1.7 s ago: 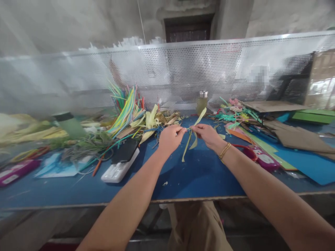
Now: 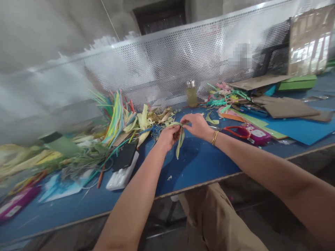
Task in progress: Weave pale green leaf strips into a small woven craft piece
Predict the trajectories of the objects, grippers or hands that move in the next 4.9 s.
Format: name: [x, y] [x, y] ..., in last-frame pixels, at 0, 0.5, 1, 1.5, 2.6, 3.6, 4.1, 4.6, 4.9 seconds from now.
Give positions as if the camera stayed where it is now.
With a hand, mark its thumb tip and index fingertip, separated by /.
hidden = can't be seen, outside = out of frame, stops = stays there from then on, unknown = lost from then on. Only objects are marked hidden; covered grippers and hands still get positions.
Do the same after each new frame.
pale green leaf strip weaving: [182, 128] [183, 126] [180, 125] [180, 124] [179, 128] [181, 126] [179, 123] stops
left hand: [181, 127]/[180, 127] [182, 128]/[181, 126] [181, 126]/[179, 127] [182, 126]/[180, 128] [183, 129]/[181, 134] [185, 127]/[184, 130] [179, 123]/[179, 124] [179, 123]/[178, 121] [177, 122]/[176, 120]

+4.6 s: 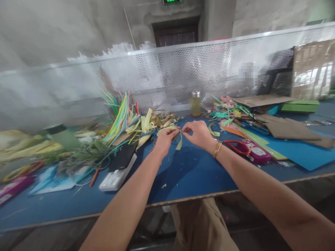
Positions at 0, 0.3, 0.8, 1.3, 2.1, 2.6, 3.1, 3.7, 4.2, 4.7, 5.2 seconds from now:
pale green leaf strip weaving: [180, 131] [179, 129] [180, 128] [180, 131] [181, 135] [182, 134] [183, 133] [183, 135] [183, 137] [185, 136] [181, 135]
left hand: [180, 131]/[180, 129] [178, 130]/[178, 128] [179, 129]/[179, 128] [181, 131]/[180, 131] [182, 135]/[181, 137] [183, 138]/[181, 133] [184, 137]/[182, 133] [184, 135]/[182, 137] [184, 136]/[184, 134] [188, 138]/[186, 139] [185, 135]/[183, 137]
right hand: [184, 134]/[184, 133] [182, 133]/[184, 132] [183, 132]/[184, 134] [184, 132]/[183, 133] [185, 133]/[185, 136] [185, 132]/[185, 134] [183, 129]/[184, 134] [184, 129]/[187, 135] [179, 130]/[179, 134] [183, 128]/[187, 135] [182, 130]/[184, 126]

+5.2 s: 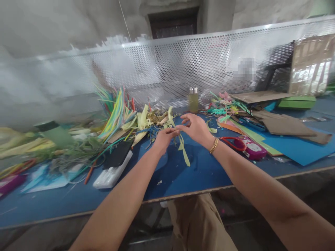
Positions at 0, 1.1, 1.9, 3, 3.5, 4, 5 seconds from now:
pale green leaf strip weaving: [177, 132] [175, 128] [174, 126] [181, 127] stops
left hand: [181, 132]/[179, 134] [176, 130]/[176, 128] [177, 129]/[171, 125] [180, 130]/[178, 130] [181, 133]/[178, 134] [178, 127]/[178, 130] [178, 128]/[176, 128]
right hand: [178, 127]/[180, 123] [180, 128]/[180, 131] [179, 128]/[183, 130] [180, 125]/[183, 128] [181, 126]/[185, 128] [181, 123]/[181, 126] [181, 127]/[178, 125]

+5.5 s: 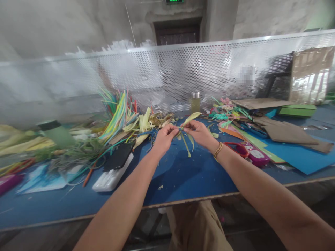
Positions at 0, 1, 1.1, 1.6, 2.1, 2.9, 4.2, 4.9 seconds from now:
pale green leaf strip weaving: [181, 130] [180, 131] [181, 130] [180, 129] [181, 132] [180, 132] [179, 137] [178, 139]
right hand: [183, 130]/[183, 129] [182, 132]/[182, 130] [182, 132]/[182, 130] [181, 131]/[184, 133] [182, 133]/[179, 131] [184, 132]/[183, 133] [181, 138]/[181, 139] [181, 138]/[180, 139]

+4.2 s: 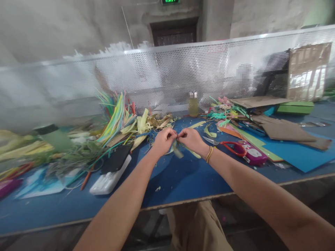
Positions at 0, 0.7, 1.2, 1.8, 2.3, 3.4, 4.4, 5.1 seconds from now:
left hand: [176, 136]/[175, 139] [176, 134]/[173, 132] [176, 136]/[176, 132] [176, 135]/[175, 136] [175, 132]/[173, 134] [176, 132]/[174, 134] [178, 136]/[176, 134] [175, 135]/[174, 132]
right hand: [178, 139]/[179, 140] [178, 138]/[177, 140] [179, 137]/[178, 138] [179, 137]/[179, 138] [178, 137]/[177, 137] [179, 134]/[179, 136] [180, 134]/[180, 136] [176, 132]/[180, 134]

